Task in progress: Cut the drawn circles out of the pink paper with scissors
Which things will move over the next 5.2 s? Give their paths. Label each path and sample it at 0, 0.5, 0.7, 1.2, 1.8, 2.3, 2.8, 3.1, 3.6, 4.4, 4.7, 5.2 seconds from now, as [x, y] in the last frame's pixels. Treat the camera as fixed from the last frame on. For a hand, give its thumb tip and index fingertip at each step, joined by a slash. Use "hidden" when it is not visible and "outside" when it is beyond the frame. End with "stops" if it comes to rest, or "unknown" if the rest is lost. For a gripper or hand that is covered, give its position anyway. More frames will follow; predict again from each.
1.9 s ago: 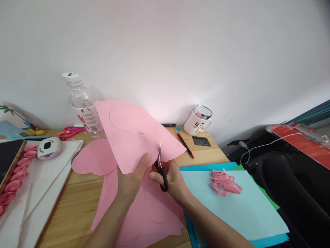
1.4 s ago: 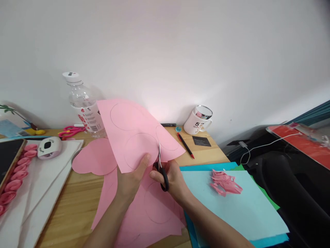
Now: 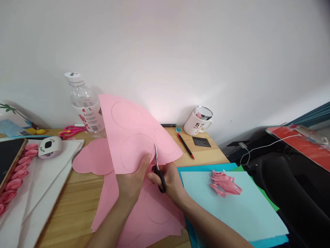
black-handled scissors: [158, 172] [161, 169] [161, 169] [161, 169] [161, 169] [161, 169] [154, 178] [167, 174] [162, 172] [153, 177] [155, 172] [155, 173]
pink paper sheet with drawn circles: [137, 134] [140, 135] [141, 140] [141, 139] [142, 138] [142, 138] [136, 142] [131, 144] [145, 130] [149, 142] stops
left hand: [148, 152]/[136, 146] [152, 154]/[145, 151] [152, 155]/[147, 152] [151, 155]/[142, 147] [151, 155]/[141, 143] [150, 155]/[139, 142] [138, 147]/[132, 138] [140, 151]/[142, 156] [145, 152]/[144, 153] [139, 146]/[137, 150] [142, 150]/[138, 150] [143, 149]/[137, 149]
right hand: [144, 176]/[158, 178] [148, 176]/[155, 175] [148, 176]/[156, 175] [149, 175]/[157, 170] [148, 175]/[155, 164] [148, 175]/[155, 161] [143, 188]/[146, 175] [168, 179]/[149, 163] [158, 177]/[148, 171] [146, 177]/[146, 182] [149, 174]/[144, 173] [149, 176]/[142, 175]

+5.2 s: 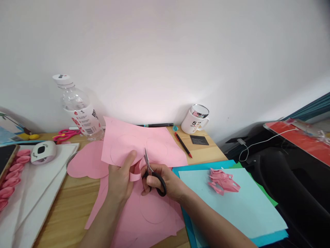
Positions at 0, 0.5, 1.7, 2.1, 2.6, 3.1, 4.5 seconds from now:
black-handled scissors: [152, 174] [156, 170] stops
pink paper sheet with drawn circles: [143, 144] [149, 145] [151, 147] [151, 146] [151, 145] [151, 146] [160, 145]
left hand: [138, 151]/[132, 151] [145, 154]/[136, 146] [143, 154]/[136, 148] [144, 155]/[137, 149] [144, 155]/[135, 147] [143, 155]/[135, 148] [148, 157]/[141, 150]
right hand: [145, 178]/[139, 177] [148, 177]/[148, 172] [146, 181]/[149, 173] [145, 181]/[149, 173] [145, 180]/[150, 174] [145, 178]/[151, 177] [145, 180]/[153, 174]

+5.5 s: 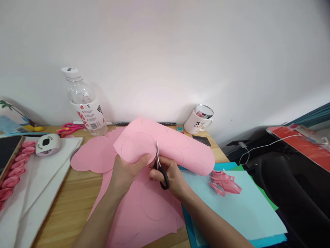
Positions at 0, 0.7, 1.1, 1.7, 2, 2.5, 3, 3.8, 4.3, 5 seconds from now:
pink paper sheet with drawn circles: [162, 141] [163, 140] [167, 141] [173, 138] [176, 137] [175, 137] [175, 137] [174, 137] [174, 137] [172, 140]
left hand: [150, 153]/[144, 146] [147, 152]/[143, 150] [147, 151]/[141, 157] [151, 152]/[147, 151] [152, 153]/[149, 151] [152, 154]/[147, 149] [152, 154]/[148, 150] [152, 154]/[148, 150] [150, 154]/[148, 154] [147, 152]/[144, 156]

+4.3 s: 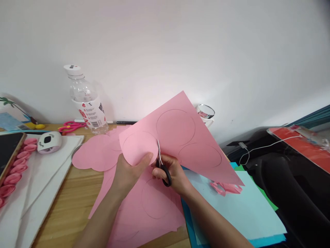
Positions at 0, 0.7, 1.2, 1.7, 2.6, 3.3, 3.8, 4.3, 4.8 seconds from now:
pink paper sheet with drawn circles: [175, 136] [174, 139] [174, 145] [173, 148] [173, 147] [171, 147] [173, 145] stops
left hand: [151, 153]/[149, 152] [149, 151]/[145, 155] [153, 153]/[149, 146] [155, 153]/[150, 148] [154, 153]/[152, 154] [152, 153]/[149, 160] [152, 152]/[151, 157] [154, 154]/[153, 161] [153, 154]/[153, 161]

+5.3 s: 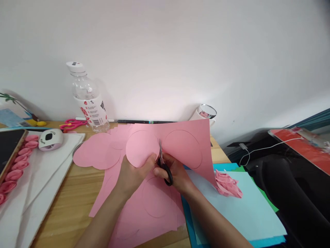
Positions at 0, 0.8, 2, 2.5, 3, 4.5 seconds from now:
black-handled scissors: [163, 165] [164, 164] hidden [164, 163] [163, 172] [171, 163]
pink paper sheet with drawn circles: [175, 147] [174, 148] [172, 152] [171, 151] [169, 151] [159, 140]
left hand: [155, 153]/[155, 156] [155, 153]/[154, 162] [156, 152]/[153, 155] [155, 152]/[145, 147] [146, 149]/[147, 150] [141, 144]/[145, 140]

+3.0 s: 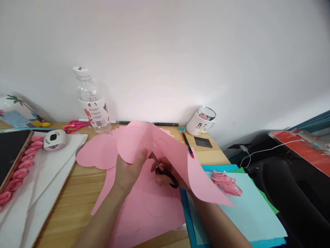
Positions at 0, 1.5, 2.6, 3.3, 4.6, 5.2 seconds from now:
black-handled scissors: [163, 172] [171, 163] [168, 162] stops
pink paper sheet with drawn circles: [169, 152] [160, 141] [167, 141] stops
left hand: [147, 149]/[148, 150] [143, 144]/[147, 141] [152, 155]/[152, 147] [153, 154]/[156, 149] [152, 155]/[155, 148] unknown
right hand: [156, 185]/[152, 180] [166, 166]/[157, 161] [163, 170]/[163, 168] [161, 170]/[164, 167] [162, 166]/[163, 167] [159, 165]/[163, 169]

